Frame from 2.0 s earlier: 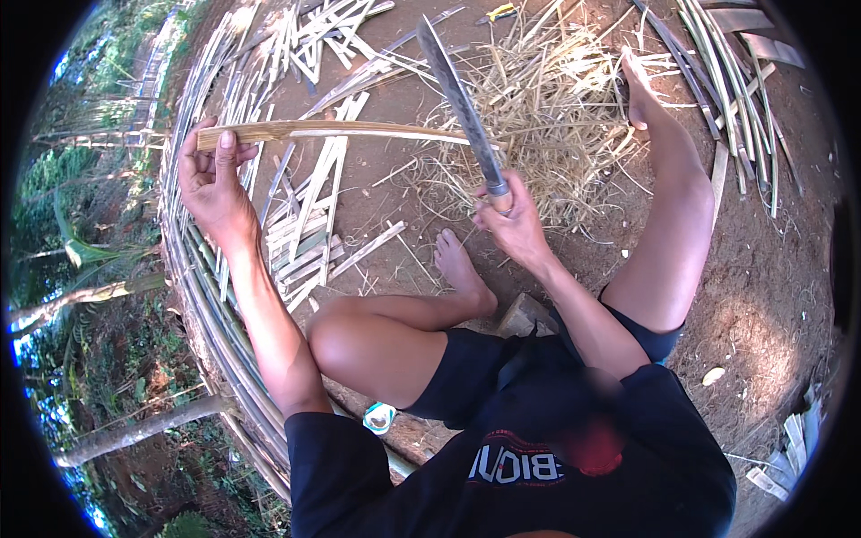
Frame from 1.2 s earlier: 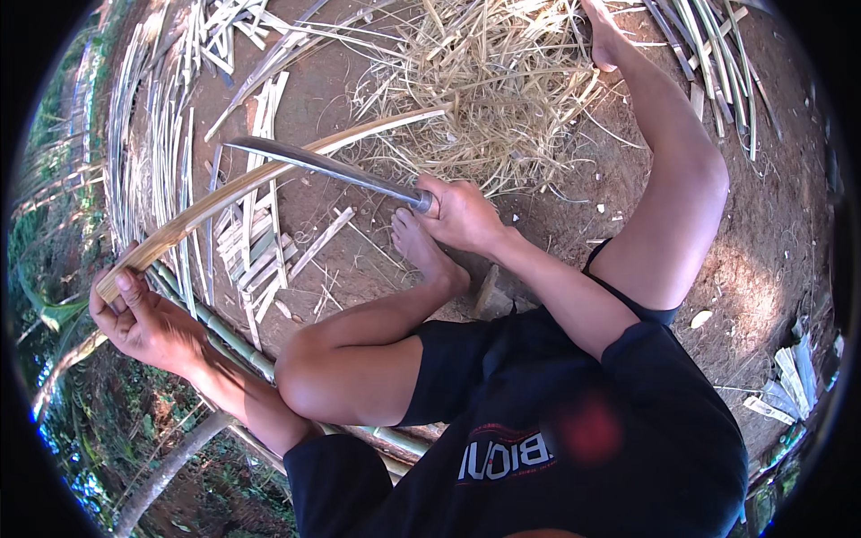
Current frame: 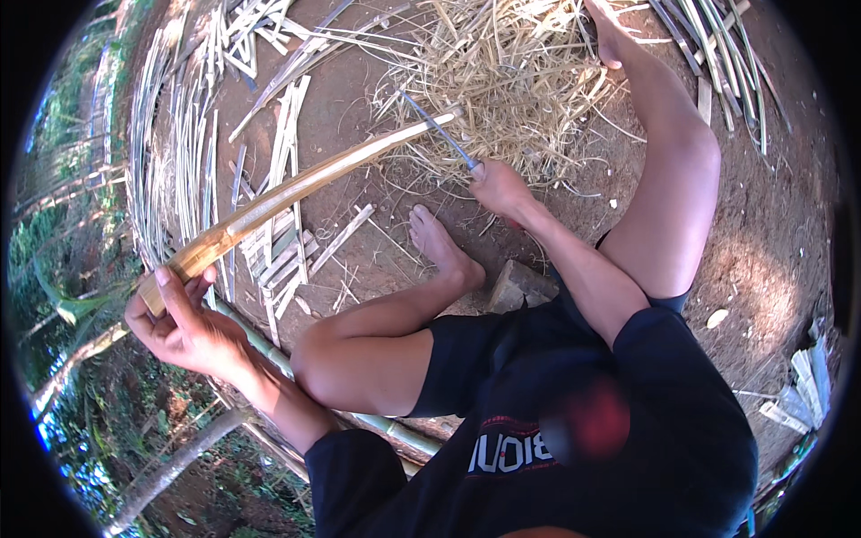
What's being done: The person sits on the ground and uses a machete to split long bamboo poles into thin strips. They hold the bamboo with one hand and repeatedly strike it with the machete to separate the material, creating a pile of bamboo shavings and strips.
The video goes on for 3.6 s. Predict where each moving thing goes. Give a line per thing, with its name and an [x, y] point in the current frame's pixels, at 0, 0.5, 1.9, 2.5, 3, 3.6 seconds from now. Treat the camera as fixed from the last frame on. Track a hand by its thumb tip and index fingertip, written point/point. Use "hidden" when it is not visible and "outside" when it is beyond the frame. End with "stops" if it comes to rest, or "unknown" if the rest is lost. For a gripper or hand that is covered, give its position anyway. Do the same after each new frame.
machete: [445, 136] [438, 135] [339, 215] [430, 140] [429, 158] [477, 135]
left hand: [156, 281]/[152, 287] [155, 271]/[152, 280] [153, 280]/[168, 262] [148, 276]/[161, 260] [176, 257]/[162, 259] [174, 271]/[181, 260]
right hand: [462, 191]/[464, 183] [470, 176]/[472, 175] [427, 220]/[425, 210] [469, 189]/[472, 186] [485, 186]/[488, 183] [495, 177]/[498, 179]

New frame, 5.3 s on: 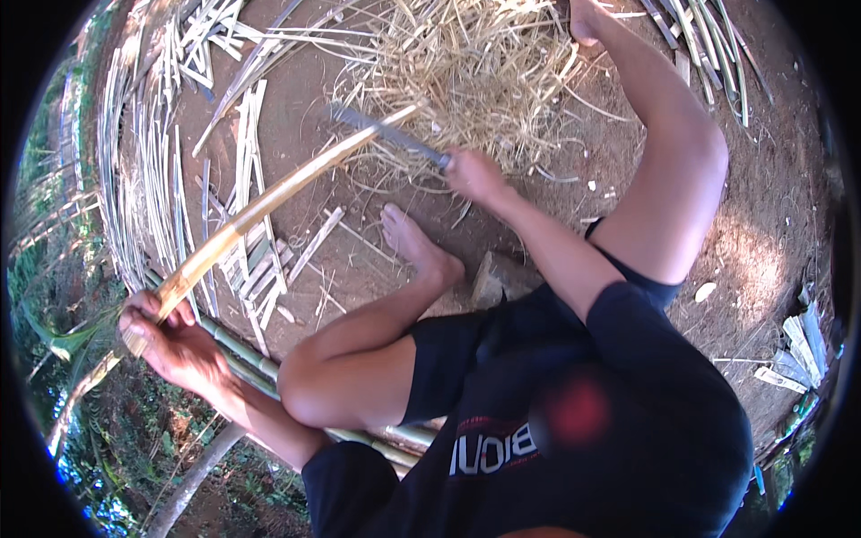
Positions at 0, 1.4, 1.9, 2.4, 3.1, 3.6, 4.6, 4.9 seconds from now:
machete: [400, 137] [369, 183] [427, 127] [385, 147] [442, 125] [424, 134] [453, 129] [418, 138]
long flat bamboo strip: [264, 204] [254, 201] [259, 193] [271, 189] [263, 202] [264, 204] [265, 199] [255, 208]
left hand: [165, 285]/[152, 298] [149, 289]/[144, 293] [133, 312]/[139, 309] [135, 301]/[146, 302] [142, 317]/[141, 300] [146, 309]/[150, 298] [149, 294]/[150, 290] [142, 298]/[151, 293]
right hand: [452, 172]/[454, 167] [435, 193]/[437, 186] [457, 173]/[460, 174] [440, 185]/[442, 182] [467, 172]/[471, 178] [457, 181]/[460, 182] [468, 173]/[472, 181] [456, 177]/[461, 183]

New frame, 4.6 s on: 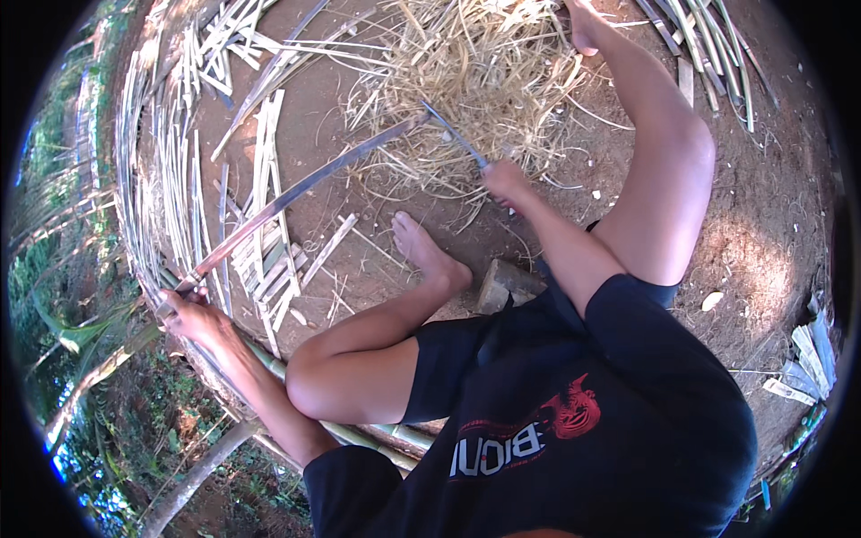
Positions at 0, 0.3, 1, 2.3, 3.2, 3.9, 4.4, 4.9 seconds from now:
machete: [460, 139] [426, 147] [438, 139] [390, 165] [288, 250] [387, 170] [372, 173] [464, 135]
long flat bamboo strip: [280, 203] [270, 211] [259, 218] [266, 213] [256, 231] [271, 224] [270, 211] [273, 220]
left hand: [166, 288]/[167, 285] [160, 292]/[169, 287] [155, 299]/[163, 296] [156, 303]/[156, 292] [160, 323]/[162, 305] [160, 318]/[159, 295] [161, 322]/[157, 309] [170, 343]/[165, 320]
right hand: [475, 181]/[479, 188] [463, 184]/[468, 190] [457, 183]/[461, 188] [446, 198]/[448, 195] [390, 245]/[389, 236] [445, 191]/[450, 192] [437, 201]/[436, 197] [475, 182]/[478, 185]

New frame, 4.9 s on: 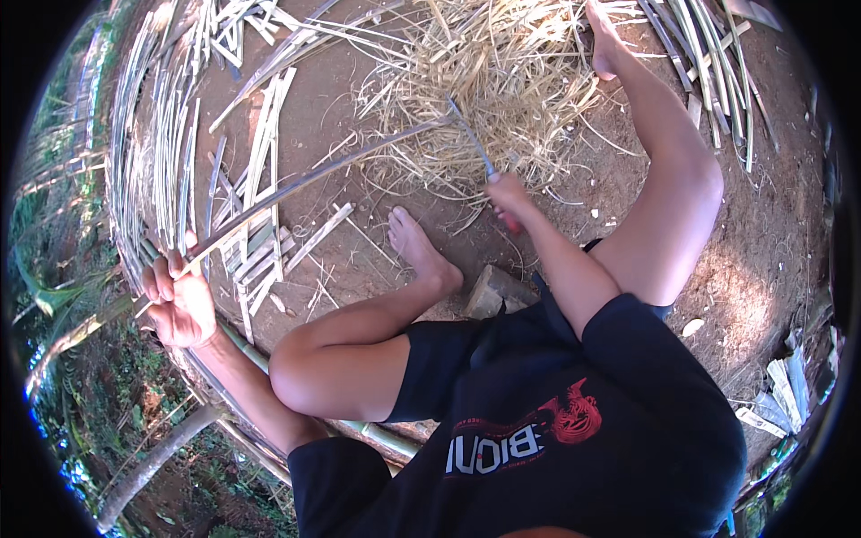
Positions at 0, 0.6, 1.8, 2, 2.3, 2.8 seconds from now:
machete: [475, 140] [462, 137] [460, 146] [349, 204] [462, 145] [470, 140]
long flat bamboo strip: [280, 194] [292, 197] [271, 210] [282, 198] [284, 206] [281, 198]
left hand: [152, 312]/[150, 286] [146, 285]/[169, 306] [139, 282]/[172, 303] [136, 275]/[171, 298] [136, 290]/[172, 312] [112, 293]/[141, 312]
right hand: [480, 187]/[482, 191] [477, 179]/[483, 185] [473, 195]/[477, 200] [424, 226]/[430, 218] [470, 192]/[474, 196] [474, 181]/[495, 158]

